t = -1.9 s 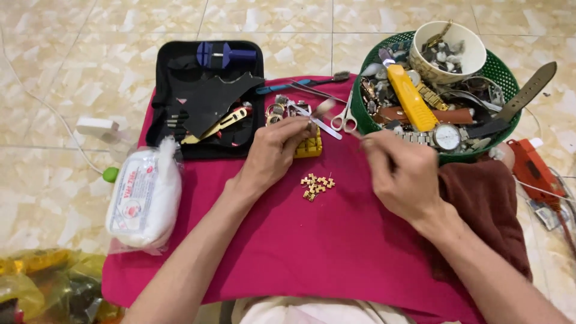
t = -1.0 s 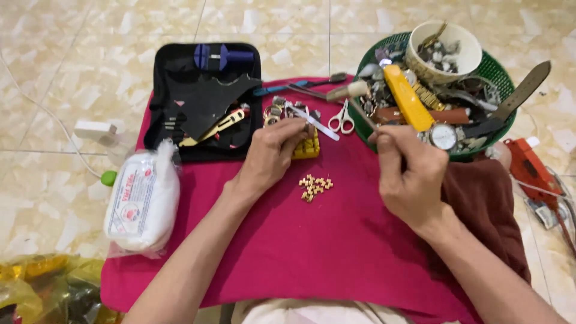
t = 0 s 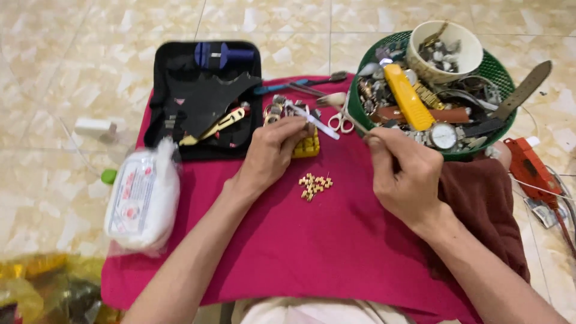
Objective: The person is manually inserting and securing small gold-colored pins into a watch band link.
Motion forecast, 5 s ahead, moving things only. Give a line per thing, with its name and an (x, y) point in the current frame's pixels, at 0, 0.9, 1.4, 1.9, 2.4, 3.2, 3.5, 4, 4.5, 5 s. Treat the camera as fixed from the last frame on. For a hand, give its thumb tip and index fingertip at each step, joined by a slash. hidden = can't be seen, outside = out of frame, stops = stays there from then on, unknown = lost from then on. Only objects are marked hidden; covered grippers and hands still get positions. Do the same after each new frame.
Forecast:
small watchmaker's hammer: (355, 123) (339, 134) (337, 137) (335, 138) (339, 139) hidden hidden hidden hidden hidden
gold link-band watch: (273, 120) (290, 133) (285, 132) (288, 126) (294, 112) (296, 123) (295, 123) (299, 120) (298, 120) (297, 129)
left hand: (305, 130)/(313, 128) (292, 116)/(297, 108) (293, 134)/(297, 127) (294, 130)/(296, 129) (286, 106)/(292, 100) (305, 119)/(307, 116) (304, 121)/(307, 120) (294, 111)/(298, 106) (298, 109)/(299, 105) (301, 126)/(306, 122)
right hand: (376, 136)/(364, 142) (358, 146)/(350, 140) (347, 154)/(342, 141) (342, 159)/(337, 145) (323, 127)/(321, 119) (312, 122)/(308, 120) (317, 126)/(309, 125) (319, 127)/(314, 122) (318, 126)/(312, 119) (311, 151)/(306, 116)

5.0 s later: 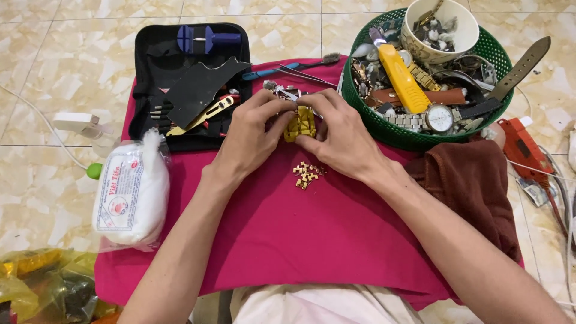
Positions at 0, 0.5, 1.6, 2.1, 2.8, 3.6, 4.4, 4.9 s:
gold link-band watch: (288, 115) (289, 118) (278, 124) stops
thin metal pin punch: (273, 146) (273, 146) (273, 146) (273, 146) (273, 146) hidden (278, 104) (292, 101)
left hand: (292, 112)/(297, 108) (291, 116)/(297, 112) (292, 120)/(293, 116) (290, 122)/(290, 117) (266, 115)/(284, 102) (278, 148)/(278, 145) (289, 95)/(295, 83) (289, 100)/(289, 94)
right hand: (303, 138)/(297, 101) (304, 139)/(302, 103) (304, 137)/(304, 101) (323, 121)/(318, 106) (337, 130)/(337, 122) (335, 123)/(328, 118) stops

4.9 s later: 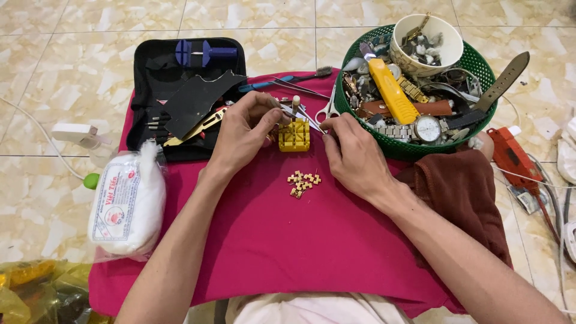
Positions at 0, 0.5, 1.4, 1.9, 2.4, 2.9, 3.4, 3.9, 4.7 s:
small watchmaker's hammer: (320, 128) (319, 128) (319, 128) (323, 117) (341, 105) (328, 120) (345, 106) (322, 118) (322, 125)
thin metal pin punch: (286, 112) (286, 113) (291, 113) (298, 115) hidden hidden hidden hidden hidden
left hand: (283, 112)/(284, 106) (284, 111)/(285, 105) (294, 117)/(291, 112) (297, 124)/(302, 117) (295, 124)/(303, 116) (295, 124)/(301, 118) (295, 123)/(302, 117) (296, 124)/(300, 120) (299, 120)/(303, 118)
right hand: (327, 135)/(321, 128) (327, 135)/(321, 128) (326, 135)/(321, 127) (337, 127)/(331, 125) (359, 117)/(347, 121) (346, 126)/(336, 135) (363, 121)/(352, 132) (336, 126)/(334, 125) (336, 132)/(330, 132)

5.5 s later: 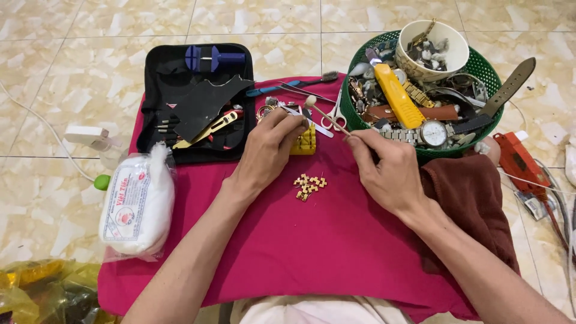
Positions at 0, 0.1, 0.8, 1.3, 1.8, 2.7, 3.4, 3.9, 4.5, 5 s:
small watchmaker's hammer: (335, 123) (339, 121) (337, 131) (356, 119) (338, 128) hidden hidden hidden hidden hidden
thin metal pin punch: (304, 121) (306, 120) hidden hidden (296, 119) (281, 106) (280, 110) (278, 109) (274, 103) (279, 103)
left hand: (303, 126)/(308, 123) (300, 126)/(307, 123) (300, 128)/(305, 123) (299, 129)/(304, 124) (297, 128)/(300, 121) (289, 114)/(294, 106) (293, 120)/(293, 113) (290, 117)/(288, 111) (287, 111)/(288, 97) (282, 105)/(293, 108)
right hand: (355, 136)/(348, 140) (362, 136)/(353, 143) (357, 141)/(350, 148) (376, 141)/(365, 146) (352, 143)/(351, 143) (299, 125)/(301, 126) (302, 127)/(302, 128) (301, 129)/(302, 133) (301, 129)/(299, 126) (301, 128)/(299, 126)

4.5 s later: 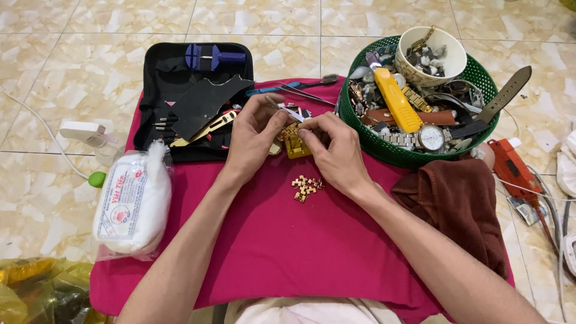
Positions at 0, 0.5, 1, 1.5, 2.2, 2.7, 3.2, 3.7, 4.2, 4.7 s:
small watchmaker's hammer: hidden hidden hidden hidden hidden (323, 134) (325, 136) (327, 138) (328, 132) (333, 123)
gold link-band watch: (282, 140) (282, 138) (285, 138) (285, 138) (286, 136) (271, 118) (272, 124) (274, 128) (275, 131) (274, 124)
thin metal pin punch: (275, 104) (279, 105) (283, 107) (286, 110) (289, 114) (292, 115) (289, 114) (294, 117) stops
left hand: (288, 112)/(289, 99) (283, 107)/(294, 110) (289, 112)/(297, 116) (290, 113)/(297, 115) (297, 122)/(300, 114) (297, 126)/(298, 123) (293, 120)/(295, 117) (294, 124)/(296, 121) (297, 127)/(297, 120) (297, 129)/(299, 123)
right hand: (301, 131)/(299, 128) (301, 130)/(299, 128) (303, 131)/(301, 128) (304, 131)/(301, 129) (306, 130)/(303, 128) (324, 151)/(324, 133) (329, 146)/(326, 134) (330, 146)/(327, 134) (334, 141)/(329, 129) (347, 131)/(337, 124)

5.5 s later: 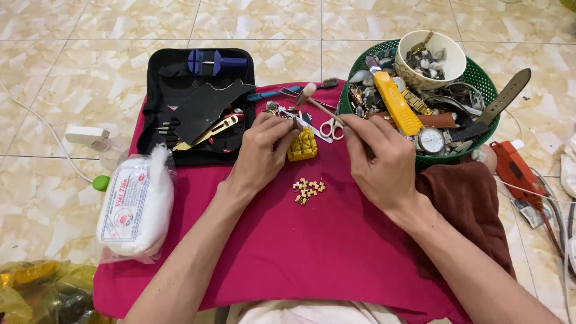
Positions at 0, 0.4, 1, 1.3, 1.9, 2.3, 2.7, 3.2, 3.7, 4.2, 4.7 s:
small watchmaker's hammer: (331, 114) (333, 112) (333, 110) (333, 105) (332, 112) (322, 121) (324, 117) (328, 118) (341, 106) (323, 130) hidden
right hand: (347, 125)/(338, 120) (350, 122)/(339, 118) (355, 123)/(340, 119) (354, 117)/(344, 113) (352, 124)/(340, 119) (339, 127)/(329, 127) (344, 125)/(336, 122) (349, 128)/(336, 125) (360, 117)/(349, 111) (343, 149)/(329, 136) (294, 118)/(292, 99)

